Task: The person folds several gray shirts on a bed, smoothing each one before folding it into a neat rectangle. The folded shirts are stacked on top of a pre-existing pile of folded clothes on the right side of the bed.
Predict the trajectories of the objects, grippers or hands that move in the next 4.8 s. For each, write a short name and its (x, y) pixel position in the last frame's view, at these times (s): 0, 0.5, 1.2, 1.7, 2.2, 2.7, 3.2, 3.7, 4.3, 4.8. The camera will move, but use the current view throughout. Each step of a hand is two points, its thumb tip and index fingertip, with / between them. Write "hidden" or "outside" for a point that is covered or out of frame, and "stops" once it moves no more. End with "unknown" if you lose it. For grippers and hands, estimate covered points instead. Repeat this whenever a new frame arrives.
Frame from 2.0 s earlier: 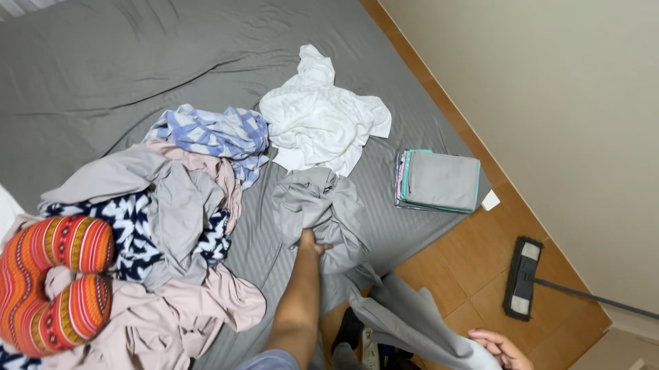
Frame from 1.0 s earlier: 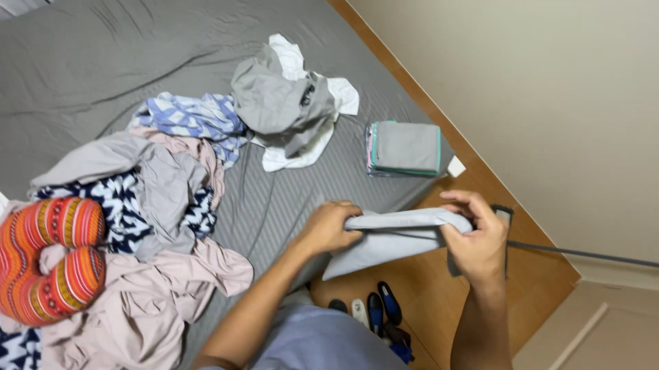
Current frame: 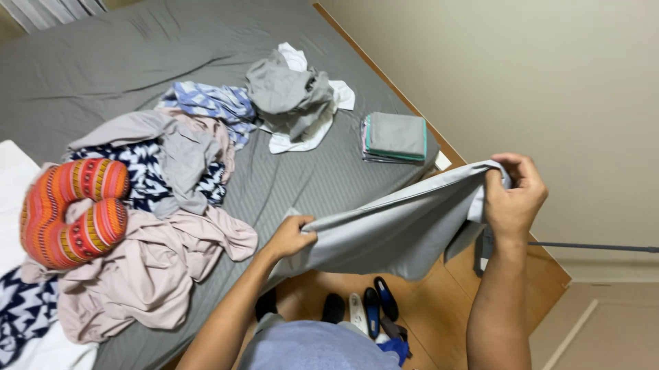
gray striped pillowcase: (396, 228) (295, 162) (232, 169) (285, 210) (312, 254) (307, 286) (278, 207) (284, 125) (284, 213) (293, 237)
left hand: (313, 235)/(312, 233) (177, 159)/(178, 155) (257, 232)/(262, 215) (243, 259)/(251, 246) (228, 250)/(231, 248) (185, 203)/(186, 198) (188, 91)/(191, 104) (144, 41)/(136, 25) (208, 260)/(208, 257) (223, 287)/(220, 287)
right hand: (493, 167)/(494, 159) (446, 84)/(448, 75) (258, 238)/(258, 205) (338, 241)/(339, 232) (450, 306)/(451, 306) (466, 293)/(470, 289) (425, 152)/(428, 149) (491, 100)/(492, 99) (388, 280)/(388, 275) (382, 308)/(382, 305)

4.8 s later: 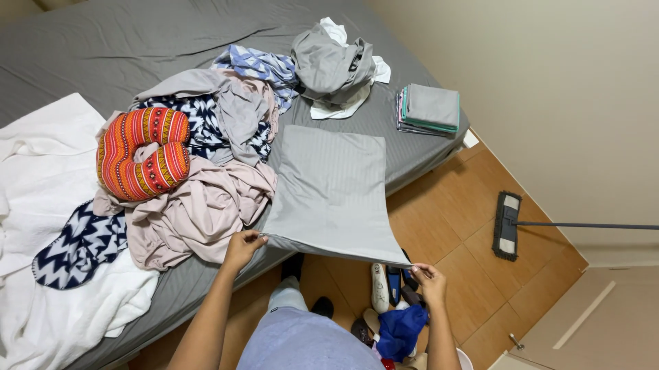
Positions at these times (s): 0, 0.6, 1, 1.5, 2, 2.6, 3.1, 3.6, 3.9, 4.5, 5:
gray striped pillowcase: (332, 195) (325, 172) (325, 161) (331, 163) (337, 169) (339, 173) (338, 162) (403, 115) (352, 109) (389, 132) (382, 114)
left hand: (266, 237)/(263, 238) (262, 190)/(262, 192) (267, 151)/(265, 153) (284, 137)/(282, 140) (289, 138)/(286, 138) (296, 148)/(291, 147) (286, 138)/(282, 136) (344, 87)/(343, 73) (403, 102)/(412, 80) (339, 153)/(345, 130) (322, 132)/(331, 125)
right hand: (415, 266)/(414, 264) (424, 221)/(422, 219) (408, 172)/(408, 171) (394, 149)/(394, 149) (386, 154)/(387, 155) (382, 153)/(384, 153) (403, 153)/(405, 152) (473, 136)/(480, 130) (401, 116)/(409, 93) (420, 86)/(419, 71) (446, 84)/(443, 65)

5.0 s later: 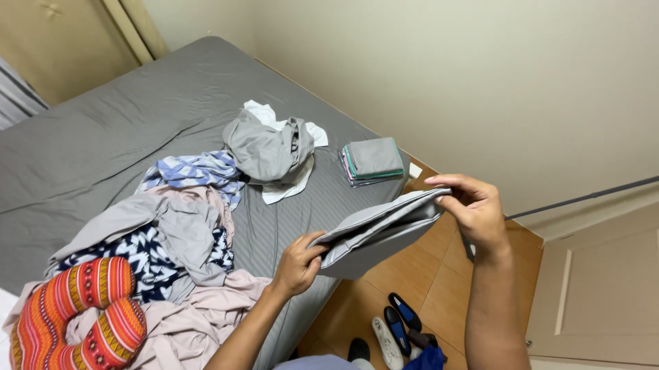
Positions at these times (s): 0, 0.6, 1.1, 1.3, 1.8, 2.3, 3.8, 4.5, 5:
gray striped pillowcase: (379, 231) (409, 243) (401, 214) (385, 208) (315, 207) (316, 178) (323, 250) (318, 244) (315, 245)
left hand: (317, 256)/(324, 247) (315, 210)/(310, 207) (320, 206)/(317, 197) (304, 201)/(302, 199) (243, 177)/(244, 169) (253, 207)/(251, 203) (287, 293)/(283, 292) (272, 235)/(273, 236) (270, 235)/(271, 237)
right hand: (439, 195)/(431, 180) (507, 200)/(508, 185) (482, 176)/(479, 166) (470, 169)/(465, 163) (379, 154)/(376, 145) (400, 183)/(400, 177) (390, 278)/(387, 276) (355, 221)/(357, 221) (346, 219)/(349, 221)

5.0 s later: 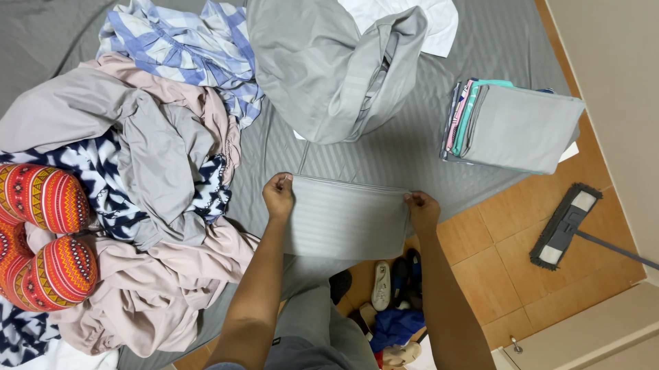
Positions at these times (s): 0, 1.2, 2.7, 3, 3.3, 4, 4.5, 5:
gray striped pillowcase: (345, 218) (361, 265) (380, 280) (343, 253) (341, 254) (348, 221) (343, 213) (342, 206)
left hand: (290, 176)/(291, 176) (310, 269)/(302, 271) (310, 342)/(311, 328) (291, 306)/(292, 299) (285, 306)/(286, 302) (299, 229)/(296, 224) (309, 178)/(307, 178) (314, 171)/(310, 171)
right hand: (406, 194)/(409, 196) (423, 263)/(421, 271) (437, 338)/(423, 322) (372, 312)/(364, 301) (368, 315)/(362, 303) (381, 260)/(378, 254) (384, 207)/(388, 203) (380, 195)/(384, 197)

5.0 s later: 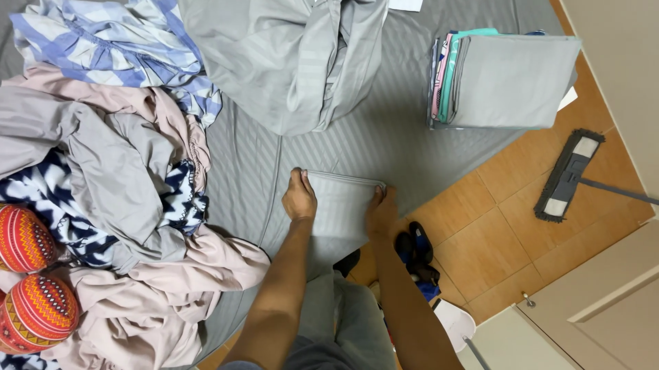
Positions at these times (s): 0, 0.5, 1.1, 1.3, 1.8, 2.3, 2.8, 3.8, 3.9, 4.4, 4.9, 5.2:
gray striped pillowcase: (340, 206) (346, 205) (345, 200) (352, 203) (341, 227) (426, 290) (561, 138) (538, 103) (532, 103) (512, 104) (547, 150) (547, 150)
left hand: (304, 173)/(300, 173) (331, 210)/(326, 187) (334, 199)/(307, 175) (332, 199)/(305, 177) (315, 221)/(307, 218) (372, 249)/(365, 242) (485, 128)/(461, 111) (492, 126)/(470, 89) (489, 125)/(467, 88) (478, 128)/(455, 93) (465, 125)/(434, 93) (445, 213)/(424, 174)
right hand: (378, 188)/(383, 188) (314, 219)/(323, 195) (369, 195)/(382, 176) (389, 198)/(401, 179) (366, 230)/(371, 224) (459, 269)/(452, 264) (560, 146)/(559, 141) (514, 116)/(529, 88) (510, 115)/(524, 89) (496, 116)/(511, 89) (503, 127)/(530, 93) (506, 164)/(554, 139)

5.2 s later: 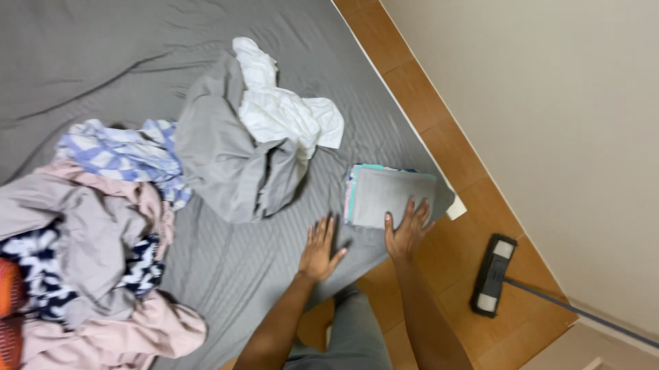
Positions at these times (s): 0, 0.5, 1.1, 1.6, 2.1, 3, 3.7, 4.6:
gray pillowcase: (235, 154) (235, 154) (235, 165) outside outside outside outside outside
left hand: (346, 250)/(330, 218) (241, 289)/(219, 259) (229, 278)/(224, 248) outside outside outside outside outside
right hand: (388, 215)/(415, 198) (280, 228)/(288, 207) (298, 225)/(295, 214) outside outside outside outside outside

